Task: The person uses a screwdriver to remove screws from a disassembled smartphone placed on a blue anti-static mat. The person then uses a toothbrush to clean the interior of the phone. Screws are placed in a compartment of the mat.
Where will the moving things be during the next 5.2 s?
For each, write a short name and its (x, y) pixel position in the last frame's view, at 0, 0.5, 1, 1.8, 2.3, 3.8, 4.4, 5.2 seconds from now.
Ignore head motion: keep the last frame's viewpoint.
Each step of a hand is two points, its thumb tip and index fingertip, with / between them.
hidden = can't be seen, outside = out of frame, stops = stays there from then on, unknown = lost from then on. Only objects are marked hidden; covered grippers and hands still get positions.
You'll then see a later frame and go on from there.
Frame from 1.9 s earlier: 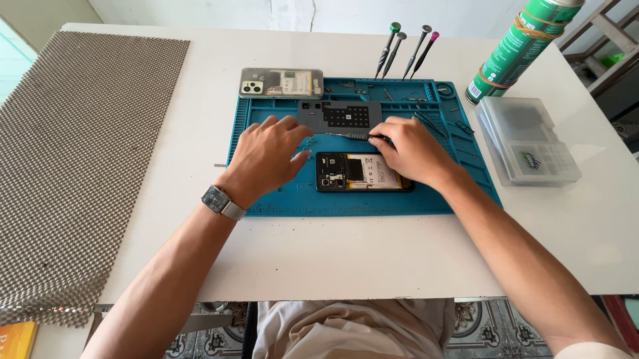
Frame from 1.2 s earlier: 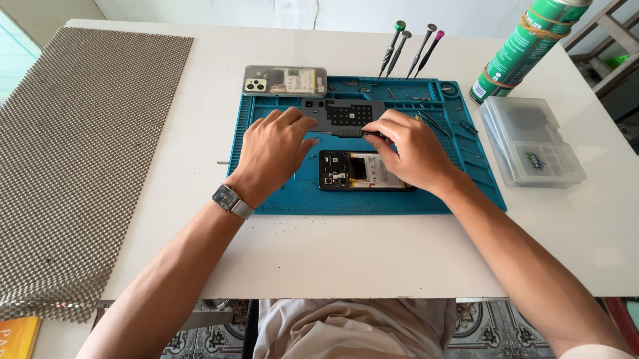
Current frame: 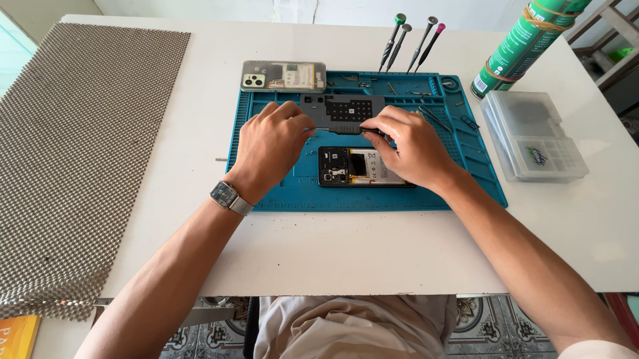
left hand: (311, 131)/(309, 130) (328, 148)/(319, 134) (343, 156)/(332, 146) (322, 157)/(333, 152) (325, 164)/(337, 161) (339, 176)/(341, 162) (340, 175)/(338, 164) (340, 171)/(336, 167)
right hand: (365, 138)/(364, 130) (361, 143)/(358, 134) (358, 140)/(379, 105) (357, 138)/(373, 103) (357, 139)/(372, 106) (357, 139)/(372, 106) (358, 137)/(375, 105) (359, 136)/(377, 103)

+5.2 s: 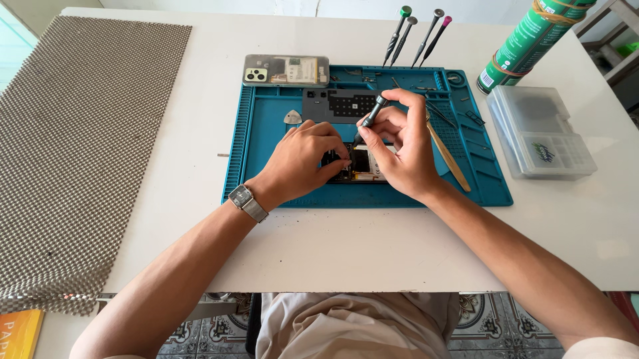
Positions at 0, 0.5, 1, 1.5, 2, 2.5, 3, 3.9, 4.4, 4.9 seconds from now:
left hand: (344, 166)/(341, 162) (347, 165)/(342, 158) (344, 165)/(339, 161) (343, 162)/(339, 160) (341, 162)/(338, 159) (343, 164)/(338, 156) (328, 157)/(337, 152) (302, 137)/(326, 138) (289, 128)/(312, 126) (291, 136)/(300, 133)
right hand: (364, 130)/(383, 96) (365, 130)/(385, 96) (366, 129)/(385, 95) (366, 129)/(386, 95) (361, 136)/(379, 105) (360, 136)/(380, 104) (357, 139)/(371, 108) (361, 138)/(364, 115) (364, 141)/(368, 121) (357, 145)/(366, 114)

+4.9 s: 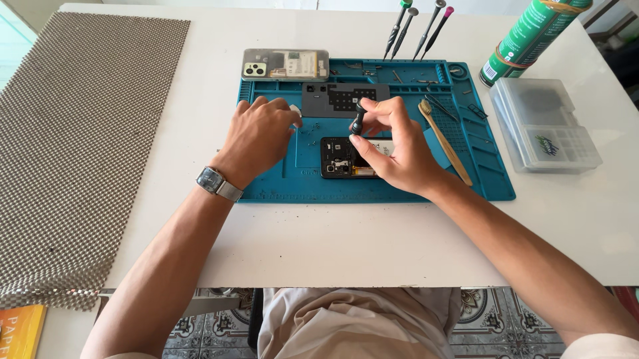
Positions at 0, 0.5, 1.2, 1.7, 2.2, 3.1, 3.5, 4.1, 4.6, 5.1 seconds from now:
left hand: (289, 132)/(298, 129) (292, 136)/(296, 136) (298, 141)/(300, 137) (291, 137)/(302, 137) (318, 135)/(314, 138) (311, 151)/(316, 145) (310, 148)/(316, 145) (320, 144)/(319, 144) stops
right hand: (354, 140)/(363, 109) (354, 140)/(364, 106) (355, 135)/(373, 113) (355, 135)/(375, 112) (360, 129)/(383, 107) (355, 118)/(377, 97) stops

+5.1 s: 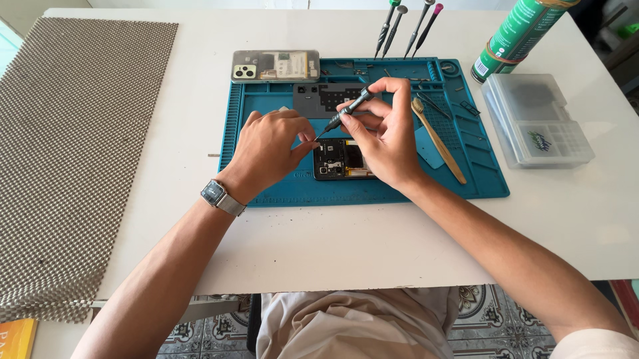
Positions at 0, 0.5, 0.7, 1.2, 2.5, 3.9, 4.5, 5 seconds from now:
dark gray precision screwdriver: (343, 114) (340, 115) (338, 118) (354, 104) (333, 119) (333, 111) (342, 107) (334, 113)
left hand: (313, 146)/(308, 142) (313, 145)/(308, 143) (312, 146)/(308, 143) (317, 148)/(313, 130) (290, 132)/(303, 133) (290, 136)/(304, 133) (292, 137)/(301, 135) (286, 132)/(298, 134)
right hand: (346, 116)/(370, 94) (343, 119)/(366, 98) (339, 123)/(361, 100) (352, 110)/(374, 86) (334, 131)/(340, 108) (321, 123)/(339, 101) (340, 108)/(356, 97) (333, 116)/(352, 111)

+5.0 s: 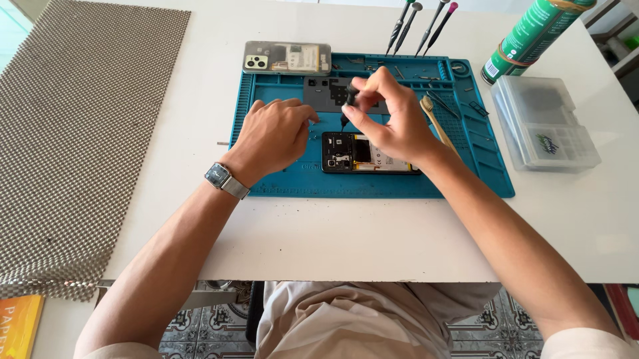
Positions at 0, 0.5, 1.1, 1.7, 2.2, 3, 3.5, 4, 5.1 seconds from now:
dark gray precision screwdriver: (348, 105) (349, 106) (357, 102) (337, 113) (335, 114) (350, 101) stops
left hand: (299, 122)/(310, 126) (296, 122)/(308, 125) (300, 126)/(309, 130) (300, 135)/(311, 129) (299, 135)/(310, 132) (319, 135)/(319, 127) (318, 130)/(317, 128) stops
right hand: (347, 108)/(366, 103) (345, 113)/(360, 99) (352, 110)/(365, 89) (336, 123)/(344, 92) (333, 126)/(338, 96) (351, 106)/(365, 78) stops

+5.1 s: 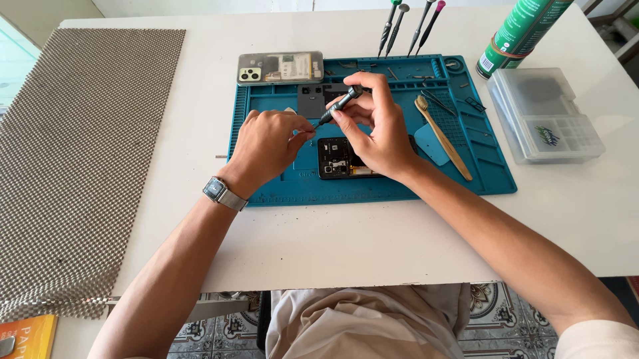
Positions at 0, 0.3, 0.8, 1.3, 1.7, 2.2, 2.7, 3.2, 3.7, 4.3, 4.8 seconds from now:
dark gray precision screwdriver: (335, 109) (335, 109) (336, 106) (329, 112) (325, 113) (323, 114) (322, 116) (323, 116) (328, 113) stops
left hand: (310, 137)/(309, 135) (310, 137)/(308, 135) (302, 128)/(307, 127) (296, 144)/(309, 141) (296, 145)/(309, 143) (295, 146)/(309, 143) (294, 145)/(309, 143) (290, 141)/(305, 138) (289, 141)/(298, 139) (290, 140)/(298, 143) (294, 146)/(298, 141)
right hand: (336, 113)/(347, 85) (335, 114)/(346, 85) (336, 113)/(349, 80) (327, 121)/(333, 89) (325, 123)/(327, 92) (322, 126)/(321, 92) (321, 128)/(320, 94) (324, 130)/(326, 107) (326, 124)/(331, 101) (329, 115)/(346, 97) (332, 112)/(351, 95)

